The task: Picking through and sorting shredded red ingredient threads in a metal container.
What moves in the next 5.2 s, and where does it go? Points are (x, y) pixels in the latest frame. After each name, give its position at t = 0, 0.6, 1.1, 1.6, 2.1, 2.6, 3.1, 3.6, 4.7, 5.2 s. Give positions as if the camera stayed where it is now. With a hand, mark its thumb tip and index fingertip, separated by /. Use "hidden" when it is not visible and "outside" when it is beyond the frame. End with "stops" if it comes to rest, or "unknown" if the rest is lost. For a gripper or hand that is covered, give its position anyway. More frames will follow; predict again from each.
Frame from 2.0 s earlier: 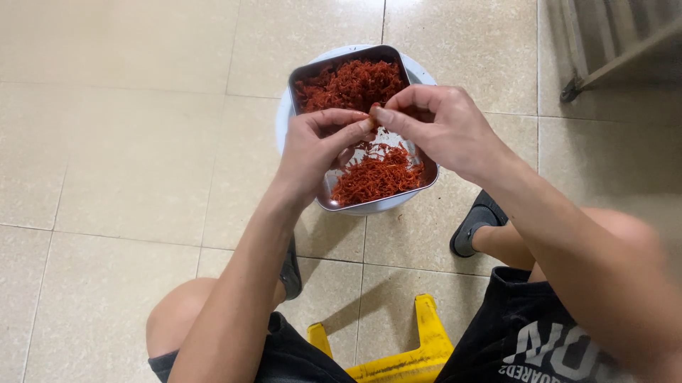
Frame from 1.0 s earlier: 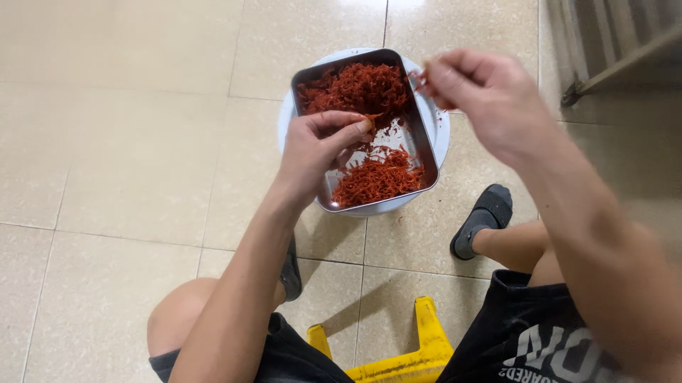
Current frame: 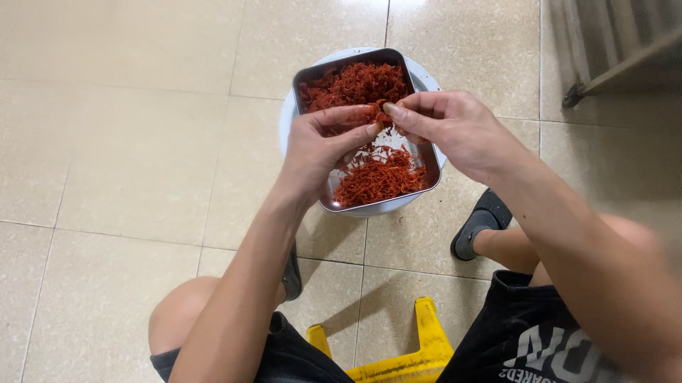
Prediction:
left hand: (372, 130)/(371, 112) (368, 121)/(372, 106) (373, 126)/(372, 106) (366, 124)/(369, 104) (372, 126)/(378, 116) (361, 123)/(366, 122) (374, 128)/(377, 125) stops
right hand: (393, 113)/(392, 127) (403, 108)/(396, 119) (397, 117)/(389, 132) (404, 112)/(392, 101) (395, 113)/(388, 120) (405, 104)/(392, 102) (390, 120)/(388, 120) (407, 102)/(402, 90) (416, 86)/(404, 91) (396, 108)/(390, 112)

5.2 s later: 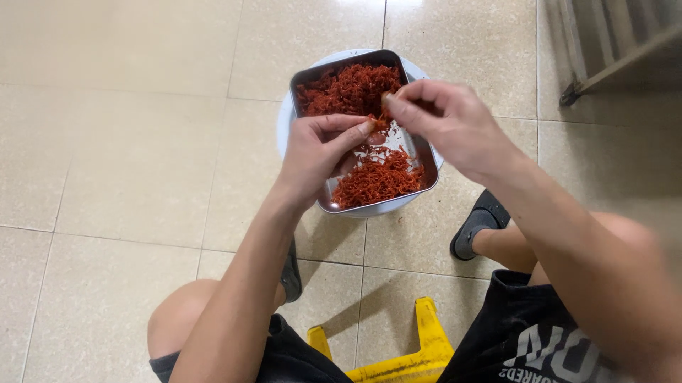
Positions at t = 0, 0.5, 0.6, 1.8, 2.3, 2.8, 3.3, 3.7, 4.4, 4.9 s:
clump of red shredded threads: (378, 123) (372, 119) (371, 115) (378, 123) (374, 120) (370, 128) (337, 145) (342, 140) (335, 150) (345, 150)
left hand: (366, 125)/(373, 124) (361, 121)/(371, 118) (359, 120)/(367, 117) (371, 126)/(377, 124) (364, 122)/(369, 118) (357, 121)/(369, 132) (341, 109)/(356, 119) (327, 103)/(353, 107) (343, 134)/(364, 109) (351, 130)/(379, 121)
right hand: (393, 108)/(387, 113) (386, 123)/(385, 128) (397, 109)/(392, 116) (385, 117)/(385, 123) (441, 68)/(421, 73) (393, 126)/(390, 120) (396, 146)/(392, 136) (379, 140)/(379, 129) (394, 122)/(387, 111) (385, 128)/(383, 122)

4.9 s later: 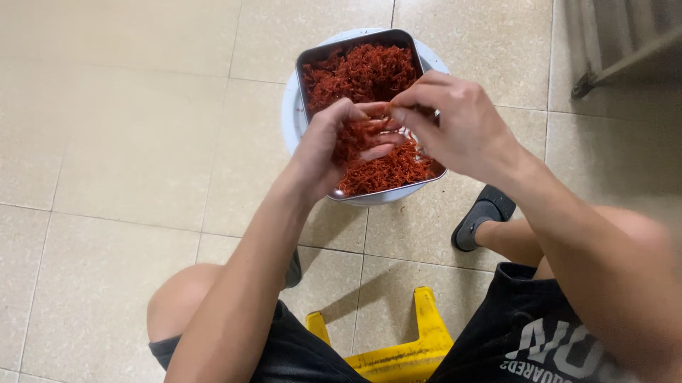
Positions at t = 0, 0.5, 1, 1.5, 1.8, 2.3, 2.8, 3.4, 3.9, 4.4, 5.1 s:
clump of red shredded threads: (355, 136) (394, 107) (389, 110) (396, 112) (393, 114) (395, 106) (383, 109) (390, 105) (390, 107) (386, 113) (354, 144)
left hand: (363, 115)/(391, 107) (381, 112)/(390, 106) (381, 107)/(393, 120) (388, 119)/(395, 115) (386, 121)/(391, 117) (383, 109)/(387, 114) (379, 113)/(380, 114) (382, 112)/(383, 111) (385, 116)/(387, 115) (378, 115)/(383, 116) (358, 95)/(385, 125)
right hand: (398, 114)/(396, 108) (414, 90)/(414, 89) (406, 96)/(408, 104) (404, 105)/(400, 116) (399, 108)/(398, 116) (411, 97)/(407, 105) (417, 90)/(406, 96) (402, 104)/(404, 114) (400, 109)/(403, 106) (416, 100)/(415, 108) (401, 125)/(398, 116)

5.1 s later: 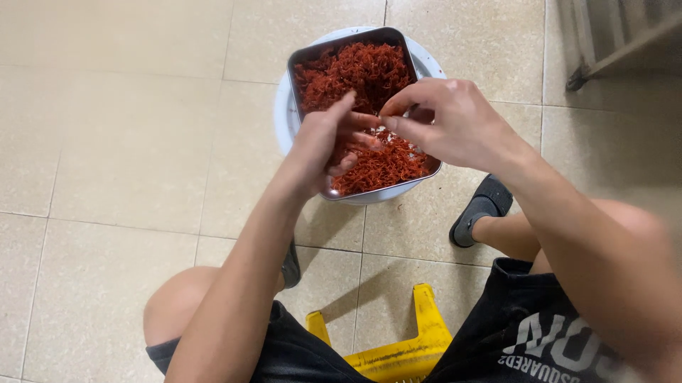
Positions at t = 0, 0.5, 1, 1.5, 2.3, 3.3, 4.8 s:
clump of red shredded threads: (346, 144) (349, 138) (378, 104) (380, 109) (379, 108) (377, 111) (356, 147)
left hand: (348, 94)/(376, 124) (345, 83)/(377, 111) (373, 113)/(375, 112) (369, 111)/(378, 110) (375, 115)/(387, 97) (373, 120)/(366, 69) (348, 152)/(355, 147)
right hand: (392, 123)/(389, 114) (375, 146)/(368, 131) (394, 117)/(393, 103) (393, 106)/(396, 106) (385, 105)/(385, 113) (404, 80)/(399, 83) (362, 142)/(353, 155)

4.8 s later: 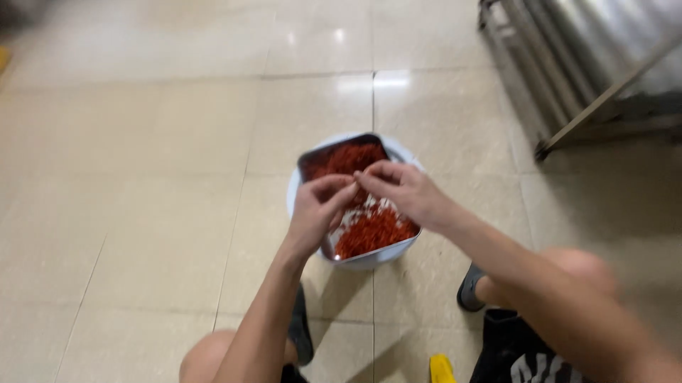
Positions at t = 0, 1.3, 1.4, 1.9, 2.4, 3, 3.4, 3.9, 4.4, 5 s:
clump of red shredded threads: (358, 183) (369, 140) (370, 143) (371, 145) (370, 146) (358, 139) (368, 143) stops
left hand: (352, 187)/(357, 183) (364, 150)/(367, 144) (368, 150)/(370, 145) (368, 153)/(370, 148) (369, 156)/(371, 151) (353, 145)/(353, 142) (359, 149)/(362, 148) (366, 151)/(367, 147) (363, 151)/(366, 147) (359, 149)/(361, 146)
right hand: (362, 179)/(356, 190) (383, 140)/(376, 138) (381, 141)/(378, 142) (377, 146)/(378, 150) (374, 152)/(375, 145) (413, 113)/(406, 114) (383, 140)/(375, 139) (382, 138)/(376, 141) (377, 142)/(371, 150) (384, 145)/(378, 139)

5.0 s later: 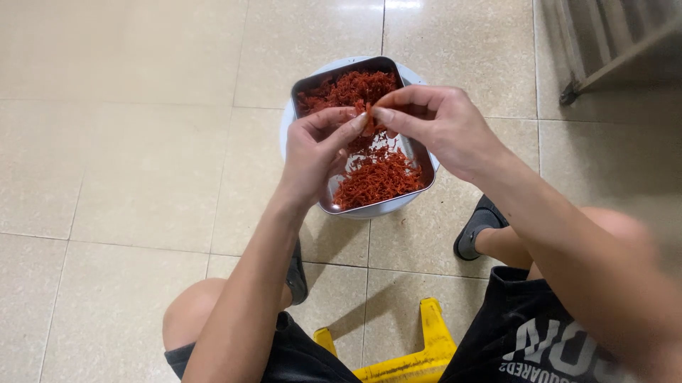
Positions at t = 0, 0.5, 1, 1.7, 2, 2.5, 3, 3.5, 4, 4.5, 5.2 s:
left hand: (358, 122)/(360, 120) (362, 125)/(364, 123) (355, 121)/(357, 117) (359, 120)/(365, 114) (369, 127)/(372, 119) (366, 125)/(369, 119) (363, 122)/(368, 115) (369, 127)/(374, 119) (359, 120)/(363, 117) (367, 126)/(374, 120) (361, 120)/(371, 110)
right hand: (386, 118)/(380, 111) (380, 116)/(376, 127) (393, 102)/(389, 94) (392, 109)/(382, 102) (377, 117)/(378, 116) (381, 118)/(378, 124) (390, 110)/(383, 105) (377, 116)/(378, 122) (410, 77)/(396, 85) (379, 115)/(377, 118) (381, 120)/(380, 117)

